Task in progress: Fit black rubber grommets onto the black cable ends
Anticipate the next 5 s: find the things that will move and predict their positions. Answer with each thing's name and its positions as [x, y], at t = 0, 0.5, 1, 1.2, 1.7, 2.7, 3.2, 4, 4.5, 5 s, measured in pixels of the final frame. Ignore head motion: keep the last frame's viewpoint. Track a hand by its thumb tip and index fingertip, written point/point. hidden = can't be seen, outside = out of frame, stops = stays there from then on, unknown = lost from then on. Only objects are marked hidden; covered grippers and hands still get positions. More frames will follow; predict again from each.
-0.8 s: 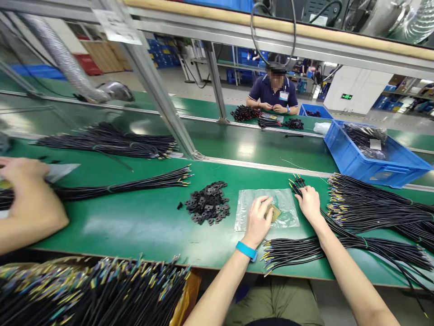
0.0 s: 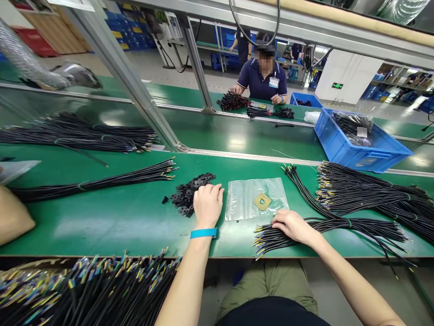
black rubber grommet: hidden hidden [225, 192] [253, 188] [263, 189] [273, 201] [273, 201] [281, 180] stops
left hand: [223, 190]/[221, 187] [222, 190]/[225, 186] [227, 187]/[226, 183] [254, 187]/[254, 183] [265, 187]/[267, 185] [273, 201]/[277, 188] [275, 203]/[273, 182] [220, 196]/[219, 196] [225, 194]/[226, 190] [231, 195]/[232, 193]
right hand: [273, 225]/[273, 228] [275, 201]/[270, 201] [275, 203]/[272, 203] [279, 197]/[275, 199] [281, 196]/[275, 198] [276, 198]/[274, 208] [277, 197]/[276, 209] [270, 229]/[272, 227] [273, 203]/[270, 205] [274, 205]/[271, 208]

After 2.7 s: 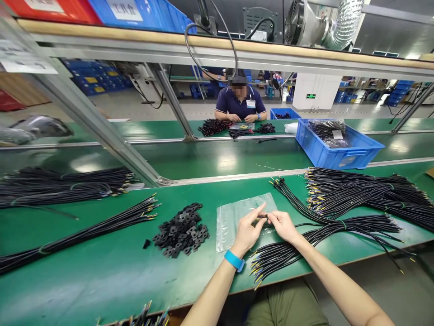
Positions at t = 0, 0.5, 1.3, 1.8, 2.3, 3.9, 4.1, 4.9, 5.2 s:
black rubber grommet: [267, 217] [267, 218] [271, 194] stops
black cable: hidden hidden [309, 233] [307, 230] [305, 229] hidden [300, 235] [302, 234] [304, 234]
black rubber grommet: hidden hidden hidden hidden [217, 219] hidden hidden [262, 222] [261, 221]
left hand: [265, 219]/[266, 204] [267, 220]/[262, 198] [210, 225]/[209, 225] [214, 222]/[215, 217] [220, 222]/[222, 219] unknown
right hand: [268, 215]/[269, 226] [269, 214]/[271, 226] [267, 250]/[269, 247] [266, 220]/[263, 223] [268, 221]/[266, 226] unknown

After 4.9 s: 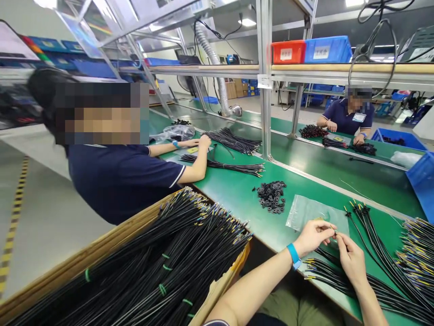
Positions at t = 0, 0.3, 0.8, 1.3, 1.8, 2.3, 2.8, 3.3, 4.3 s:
black cable: [374, 280] [379, 281] [388, 281] [386, 281] stops
black rubber grommet: [334, 230] [334, 229] [325, 217] [326, 221] [328, 223] [330, 225] [332, 222] [336, 228] [336, 234]
left hand: [338, 232]/[339, 229] [336, 230]/[338, 230] [326, 220]/[325, 214] [326, 224]/[325, 217] [327, 227]/[327, 224] [328, 225]/[331, 226] [332, 225]/[332, 223] [337, 233]/[335, 231] [338, 240]/[334, 236]

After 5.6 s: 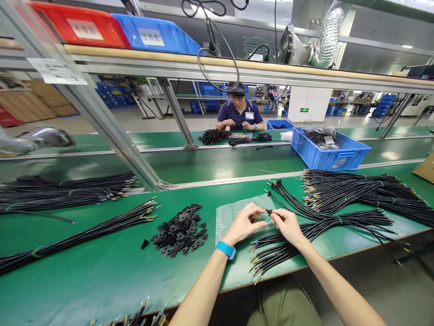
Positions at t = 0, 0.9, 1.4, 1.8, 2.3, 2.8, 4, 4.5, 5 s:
black cable: [309, 224] [307, 211] hidden hidden hidden hidden hidden hidden hidden
black rubber grommet: [269, 212] [270, 195] hidden hidden hidden hidden hidden hidden hidden
black rubber grommet: hidden hidden hidden hidden [246, 192] [254, 201] [257, 201] [256, 199] [260, 206]
left hand: [268, 225]/[267, 216] [274, 226]/[271, 230] [201, 219]/[200, 226] [207, 219]/[209, 221] [248, 196]/[249, 191] [256, 204]/[258, 199] [257, 200]/[257, 198] [257, 200]/[256, 197] [260, 209]/[260, 202]
right hand: [272, 215]/[270, 222] [272, 204]/[271, 200] [263, 215]/[259, 215] [265, 219]/[264, 224] [268, 208]/[263, 209] [268, 206]/[264, 208] [269, 204]/[266, 205] [268, 207]/[264, 208] [267, 207]/[265, 211]

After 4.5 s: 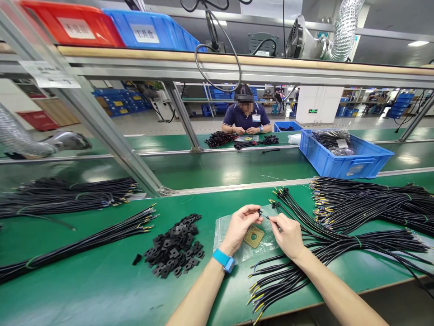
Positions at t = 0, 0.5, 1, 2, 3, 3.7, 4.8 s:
black cable: [317, 242] [317, 241] [318, 241] [322, 243] [322, 234] hidden hidden
black rubber grommet: [260, 212] [265, 220] [267, 224] [270, 222] [276, 207] hidden hidden
left hand: [260, 214]/[260, 209] [264, 224]/[265, 215] [271, 230]/[268, 227] [270, 223]/[268, 208] [201, 217]/[202, 219] [212, 212]/[213, 211] [261, 218]/[265, 211]
right hand: [273, 221]/[269, 222] [273, 221]/[269, 225] [270, 223]/[268, 235] [273, 222]/[270, 225] [275, 221]/[277, 216] [268, 230]/[266, 233] [270, 219]/[269, 231]

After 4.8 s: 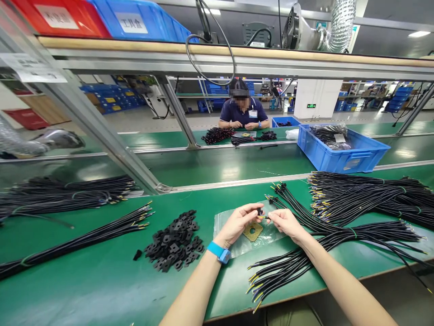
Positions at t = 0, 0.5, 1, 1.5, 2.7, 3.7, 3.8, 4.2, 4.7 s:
black rubber grommet: [260, 212] [261, 213] [263, 213] [264, 214] [263, 216] [264, 218] [264, 219] [267, 214] [274, 202]
left hand: [259, 212]/[263, 205] [259, 213]/[264, 208] [262, 212]/[263, 207] [262, 213]/[262, 209] [264, 220]/[260, 210] [266, 222]/[263, 219] [267, 222]/[264, 219] [266, 218]/[264, 204] [227, 202]/[224, 195]
right hand: [267, 213]/[267, 225] [269, 211]/[269, 221] [268, 211]/[268, 221] [268, 210]/[269, 220] [268, 216]/[267, 221] [266, 220]/[267, 229] [265, 220]/[267, 230] [270, 217]/[267, 222] [278, 202]/[281, 192]

